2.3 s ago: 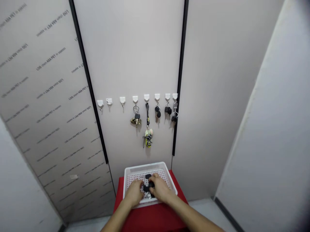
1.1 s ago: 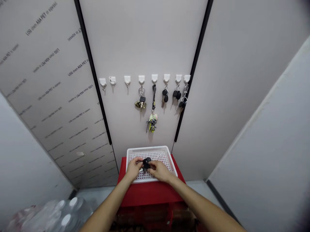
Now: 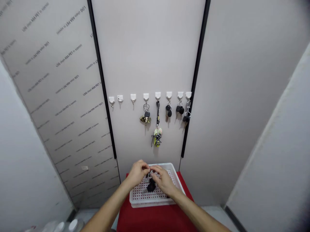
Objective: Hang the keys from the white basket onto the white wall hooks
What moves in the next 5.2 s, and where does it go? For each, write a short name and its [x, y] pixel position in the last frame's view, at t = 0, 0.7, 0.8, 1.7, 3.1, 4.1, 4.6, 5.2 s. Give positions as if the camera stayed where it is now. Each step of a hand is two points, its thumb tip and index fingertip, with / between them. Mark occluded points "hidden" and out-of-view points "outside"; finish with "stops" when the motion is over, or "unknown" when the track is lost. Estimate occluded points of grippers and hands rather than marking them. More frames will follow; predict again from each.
fanned bunch of black and silver keys: [150, 174] [130, 119] [132, 113] [133, 111] stops
large black-headed keys: [151, 186] [151, 186] [151, 186] [151, 186] [155, 184] [131, 132] [116, 98] [121, 113]
left hand: [149, 170]/[150, 172] [127, 120]/[127, 117] [128, 115]/[129, 112] [147, 180]/[149, 174] [152, 185]/[156, 181] [132, 130]/[131, 127] [117, 100]/[113, 98] [123, 118]/[119, 113]
right hand: [152, 174]/[147, 171] [134, 115]/[132, 117] [134, 109]/[132, 111] [158, 180]/[155, 178] [159, 181]/[154, 178] [133, 125]/[131, 127] [120, 94]/[118, 94] [126, 111]/[122, 110]

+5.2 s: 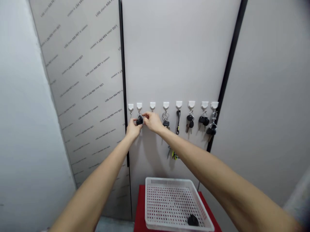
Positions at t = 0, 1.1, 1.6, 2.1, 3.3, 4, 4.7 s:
small black-headed keys: [193, 220] [181, 213] [184, 211] [181, 207] [131, 116] [132, 119] [132, 119]
left hand: [142, 125]/[137, 121] [180, 214]/[180, 208] unknown
right hand: [145, 120]/[142, 118] [180, 210]/[177, 208] [180, 217]/[176, 209] [184, 208]/[179, 204] [133, 116]/[133, 114] [135, 126]/[133, 125] [188, 207]/[181, 207]

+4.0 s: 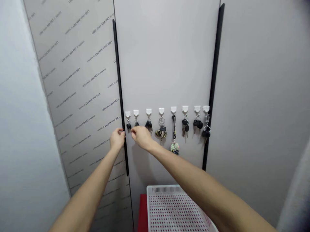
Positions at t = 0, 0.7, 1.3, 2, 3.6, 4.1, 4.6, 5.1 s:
small black-headed keys: [129, 126] [129, 126] [129, 126] [129, 126] [129, 126] [127, 117] [125, 114] [123, 108]
cluster of black-headed keys: [198, 124] [198, 124] [198, 124] [198, 124] [198, 124] [198, 124] [199, 123] [200, 114]
black keys with metal clip: [206, 131] [206, 131] [206, 131] [206, 131] [206, 131] [207, 134] [208, 139] [212, 131]
left hand: [124, 133]/[124, 131] [166, 209]/[168, 209] [167, 211]/[169, 211] [165, 195]/[166, 189] [132, 133]/[123, 127] [131, 118]/[132, 118] [129, 118]/[130, 118] [126, 112]/[127, 109]
right hand: [133, 133]/[130, 133] [190, 215]/[183, 216] [188, 216]/[182, 216] [181, 202]/[175, 197] [212, 129]/[214, 124] unknown

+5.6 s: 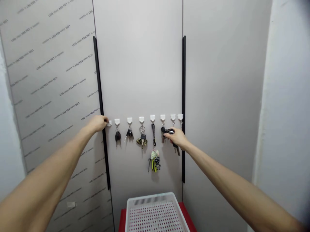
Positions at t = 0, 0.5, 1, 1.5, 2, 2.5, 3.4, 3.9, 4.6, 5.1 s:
fanned bunch of black and silver keys: [129, 133] [129, 133] [129, 133] [129, 133] [129, 133] [131, 133] [139, 126] [148, 169] [150, 218] hidden
large black-headed keys: [118, 136] [118, 136] [119, 134] [121, 127] [158, 224] hidden hidden hidden hidden hidden
brass keys with dark fob: [142, 139] [142, 139] [142, 139] [142, 139] [142, 139] [142, 139] [143, 138] [150, 181] hidden hidden
lanyard keys with neon green tag: [155, 160] [155, 160] [155, 160] [155, 160] [155, 160] [154, 160] [155, 151] [157, 188] outside [174, 225]
pair of oval black-headed keys: [163, 131] [164, 131] [166, 127] [164, 124] [161, 208] hidden hidden hidden hidden hidden
cluster of black-headed keys: [170, 131] [171, 130] [171, 123] [170, 116] [164, 204] hidden hidden hidden hidden hidden
black keys with metal clip: [176, 146] [175, 144] [174, 138] [175, 133] outside outside stops
left hand: [105, 123]/[108, 123] [107, 123]/[108, 121] [118, 132]/[117, 133] [120, 122]/[121, 125] [151, 221]/[153, 217] [133, 134]/[129, 131] [140, 130]/[140, 128] [147, 174]/[147, 169] [142, 224]/[146, 219] [146, 166]/[149, 180]
right hand: [165, 135]/[166, 134] [164, 133]/[167, 132] [167, 126]/[168, 124] [166, 123]/[167, 120] [162, 218]/[158, 208] [153, 135]/[153, 135] [142, 122]/[142, 125] [151, 162]/[152, 165] [162, 213]/[160, 211] [162, 163]/[162, 178]

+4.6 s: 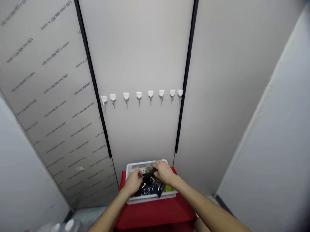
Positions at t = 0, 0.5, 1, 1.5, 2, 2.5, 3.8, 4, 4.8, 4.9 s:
fanned bunch of black and silver keys: [146, 177] hidden hidden hidden [145, 179] [147, 175] [166, 125] [178, 110] [179, 106] [179, 106]
lanyard keys with neon green tag: [167, 186] [168, 176] stops
left hand: [139, 181]/[143, 178] [142, 138]/[145, 150] [141, 117]/[147, 133] [146, 158]/[144, 167] [143, 186]/[146, 176] [143, 172]/[144, 173] [166, 127]/[165, 121] [176, 116]/[177, 106] [154, 149]/[155, 142] [147, 162]/[148, 156]
right hand: [156, 174]/[154, 172] [158, 136]/[157, 148] [163, 116]/[158, 131] [146, 157]/[150, 166] [151, 187]/[147, 181] [154, 176]/[147, 174] [170, 120]/[170, 122] [181, 105]/[181, 106] [173, 131]/[170, 129] [162, 153]/[159, 151]

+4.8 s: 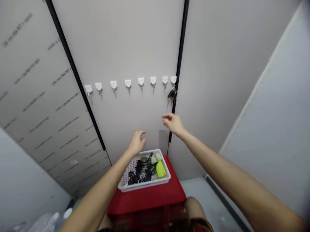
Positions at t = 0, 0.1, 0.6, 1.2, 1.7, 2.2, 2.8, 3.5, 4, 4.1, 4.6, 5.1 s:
black keys with metal clip: [139, 180] [139, 180] [139, 180] [140, 179] [140, 178] [138, 169] [149, 139] [156, 125] [163, 100] [163, 101] [164, 104] [164, 104]
left hand: [145, 140]/[146, 133] [139, 153]/[140, 148] [138, 178]/[141, 173] [137, 178]/[140, 175] [138, 180]/[140, 177] [136, 163]/[139, 163] [148, 146]/[148, 140] [157, 133]/[158, 126] [162, 113]/[159, 103] [162, 113]/[160, 104] [141, 148]/[142, 141] [135, 174]/[137, 167]
right hand: [165, 121]/[162, 119] [154, 144]/[150, 142] [147, 181]/[145, 176] [147, 178]/[143, 178] [144, 181]/[142, 176] [141, 168]/[139, 168] [151, 133]/[151, 134] [158, 116]/[159, 117] [165, 90]/[165, 92] [164, 91]/[164, 93] [157, 129]/[154, 124] [142, 170]/[140, 169]

